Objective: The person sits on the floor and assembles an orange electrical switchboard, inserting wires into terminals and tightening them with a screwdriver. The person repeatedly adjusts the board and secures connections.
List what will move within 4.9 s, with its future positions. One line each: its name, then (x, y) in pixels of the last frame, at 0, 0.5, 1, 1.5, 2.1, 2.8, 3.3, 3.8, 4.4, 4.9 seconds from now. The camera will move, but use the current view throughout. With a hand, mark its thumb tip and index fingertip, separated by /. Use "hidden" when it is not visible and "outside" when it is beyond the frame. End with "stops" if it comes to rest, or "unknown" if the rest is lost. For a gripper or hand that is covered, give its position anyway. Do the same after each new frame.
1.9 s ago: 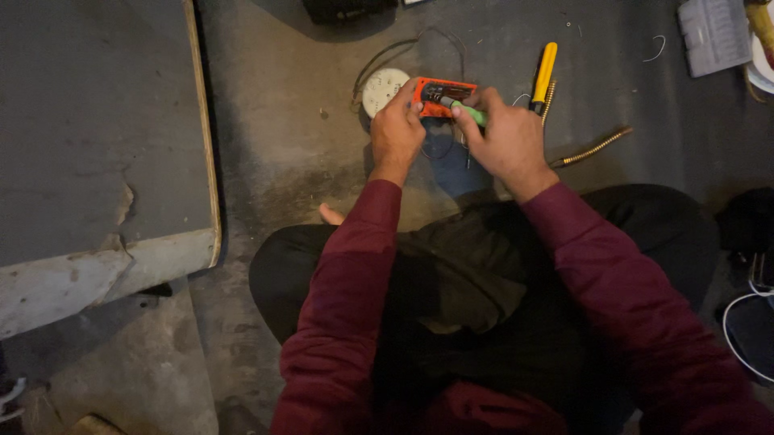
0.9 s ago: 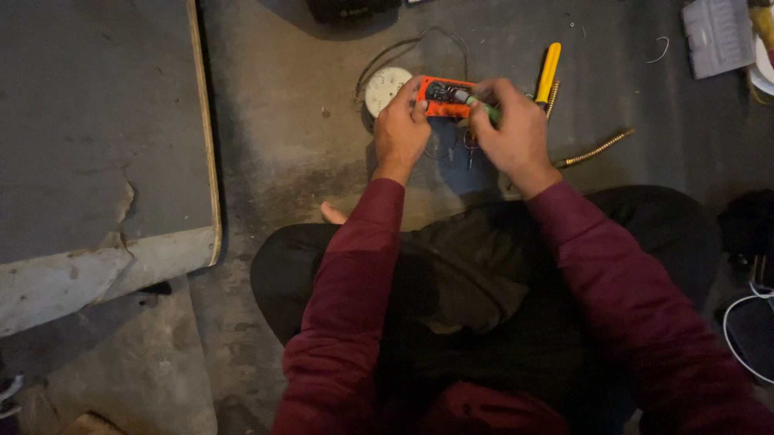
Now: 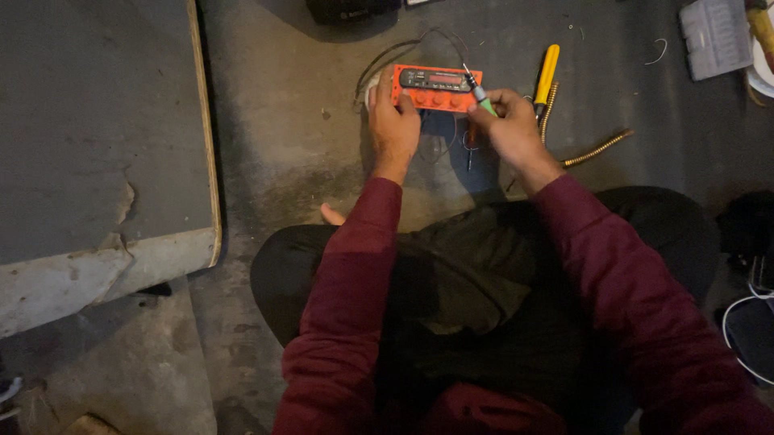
orange switchboard panel: (437, 89) (441, 92) (446, 100) (411, 88) (410, 95) (415, 96) stops
green-handled screwdriver: (481, 98) (485, 89) (481, 96) (462, 107) (461, 119) stops
left hand: (401, 94)/(387, 63) (418, 122)/(405, 65) (431, 121)/(436, 96) (400, 94)/(398, 70) (408, 100)/(403, 74) (413, 95)/(410, 82) (422, 103)/(410, 80) (419, 107)/(410, 81) (421, 107)/(410, 80) (422, 110)/(403, 68)
right hand: (472, 106)/(475, 98) (475, 103)/(474, 103) (478, 107)/(469, 100) (466, 120)/(468, 104) (453, 122)/(455, 103) (454, 118)/(457, 102) (453, 120)/(457, 104) (456, 118)/(459, 101) stops

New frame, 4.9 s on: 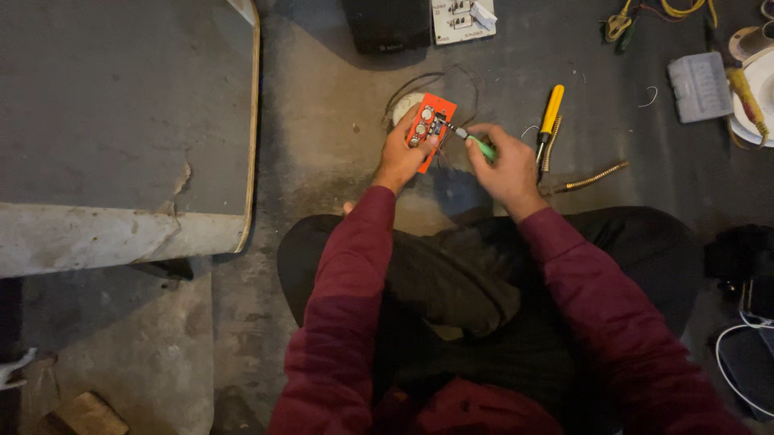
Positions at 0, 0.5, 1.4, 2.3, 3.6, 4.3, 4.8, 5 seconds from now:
orange switchboard panel: (431, 129) (437, 134) (438, 135) (435, 136) (450, 146) (449, 145) (453, 142) (446, 135)
green-handled screwdriver: (473, 140) (466, 149) (469, 145) (482, 125) (480, 139) stops
left hand: (435, 139)/(420, 103) (435, 140)/(430, 108) (432, 136)/(430, 119) (426, 131)/(430, 121) (449, 156)/(448, 133) (454, 158)/(451, 130) (452, 160)/(450, 136) (447, 148)/(442, 125)
right hand: (469, 141)/(473, 129) (461, 149)/(465, 136) (462, 146)/(468, 133) (480, 131)/(488, 109) (465, 144)/(477, 153) (468, 139)/(474, 146) (472, 137)/(478, 138) (465, 142)/(473, 143)

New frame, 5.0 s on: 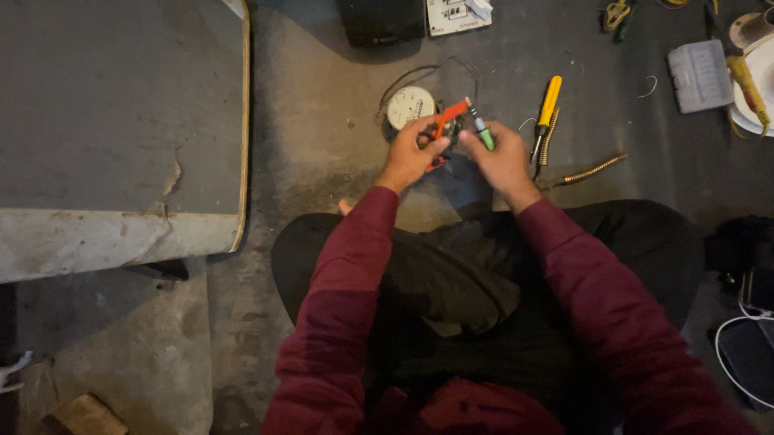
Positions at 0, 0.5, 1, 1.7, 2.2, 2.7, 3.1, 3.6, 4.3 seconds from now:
orange switchboard panel: (445, 129) (449, 129) (457, 123) (456, 126) (461, 132) (462, 127) (459, 123) (448, 119) (452, 126)
green-handled screwdriver: (483, 130) (474, 141) (482, 136) (502, 120) (501, 122) (499, 117) (494, 124) (497, 124) (484, 129)
left hand: (446, 142)/(441, 119) (450, 142)/(443, 115) (449, 154)/(437, 127) (443, 148)/(448, 128) (444, 153)/(449, 119) (443, 139)/(445, 128) (451, 146)/(448, 119) (436, 132)/(433, 112) (436, 126)/(436, 116)
right hand: (464, 136)/(472, 137) (454, 150)/(459, 154) (460, 144)/(462, 146) (480, 119)/(489, 131) (468, 130)/(487, 131) (485, 117)/(484, 123) (473, 129)/(478, 128) (483, 122)/(487, 119) (466, 132)/(468, 127)

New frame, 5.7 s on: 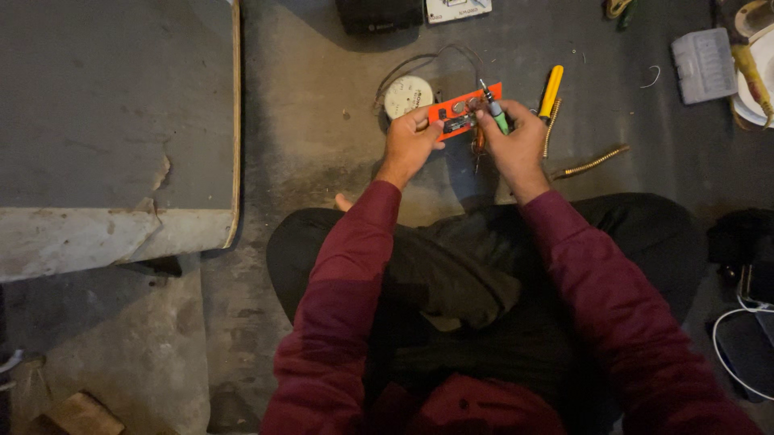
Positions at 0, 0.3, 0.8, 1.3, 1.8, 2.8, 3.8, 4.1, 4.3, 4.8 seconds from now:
orange switchboard panel: (462, 112) (462, 112) (461, 108) (461, 107) (463, 107) (462, 107) (457, 130) stops
green-handled screwdriver: (497, 112) (493, 115) (493, 115) (488, 119) (499, 113) (497, 113) (482, 123) stops
left hand: (439, 123)/(443, 110) (440, 122)/(444, 106) (440, 117)/(443, 102) (440, 119)/(441, 103) (441, 120)/(442, 103) (438, 119)/(439, 104) (450, 127)/(448, 122) (452, 132)/(450, 129) stops
right hand: (481, 112)/(487, 106) (479, 114)/(485, 107) (477, 115)/(482, 107) (475, 120)/(478, 113) (483, 109)/(488, 107) (482, 115)/(478, 116) (468, 130)/(466, 127) (471, 125)/(470, 120) (473, 124)/(473, 118) (472, 125)/(477, 114)

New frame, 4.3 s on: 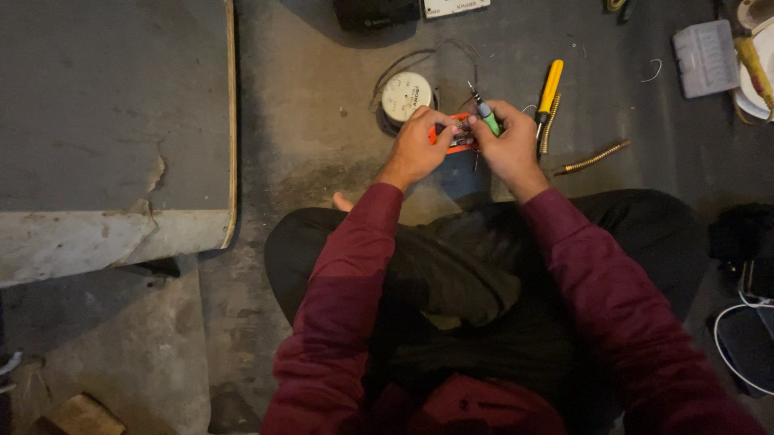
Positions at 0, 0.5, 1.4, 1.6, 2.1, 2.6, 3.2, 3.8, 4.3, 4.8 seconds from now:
left hand: (452, 130)/(449, 127) (446, 130)/(444, 124) (444, 123)/(446, 100) (444, 125)/(445, 101) (446, 127)/(448, 104) (442, 130)/(450, 106) (448, 131)/(453, 110) (450, 134)/(457, 114) (447, 128)/(451, 107) (447, 130)/(451, 109)

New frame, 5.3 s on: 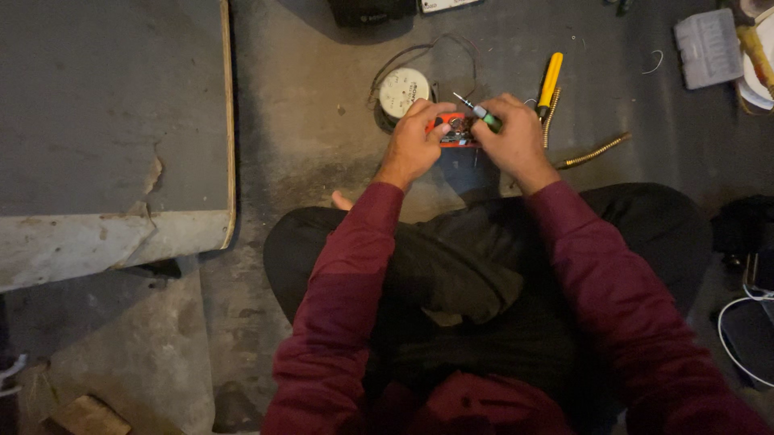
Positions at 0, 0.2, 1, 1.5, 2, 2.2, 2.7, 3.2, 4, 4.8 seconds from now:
orange switchboard panel: (457, 129) (458, 129) (456, 122) (453, 128) (439, 110) stops
green-handled screwdriver: (484, 115) (483, 115) (493, 106) (482, 116) (487, 116) (482, 124) (477, 124) (475, 123) (467, 118) (482, 121)
left hand: (448, 128)/(454, 108) (448, 127)/(453, 106) (441, 118)/(443, 97) (443, 120)/(448, 100) (421, 106)/(421, 88) (422, 106)/(421, 88) (426, 109)/(425, 90) (427, 109)/(427, 91) (423, 106)/(423, 88) (422, 106)/(420, 88)
right hand: (480, 121)/(480, 109) (480, 120)/(479, 108) (482, 111)/(486, 95) (476, 120)/(474, 106) (477, 116)/(478, 106) (477, 132)/(472, 112) (472, 131)/(467, 112) (470, 131)/(466, 111) (467, 125)/(462, 110) (468, 120)/(473, 110)

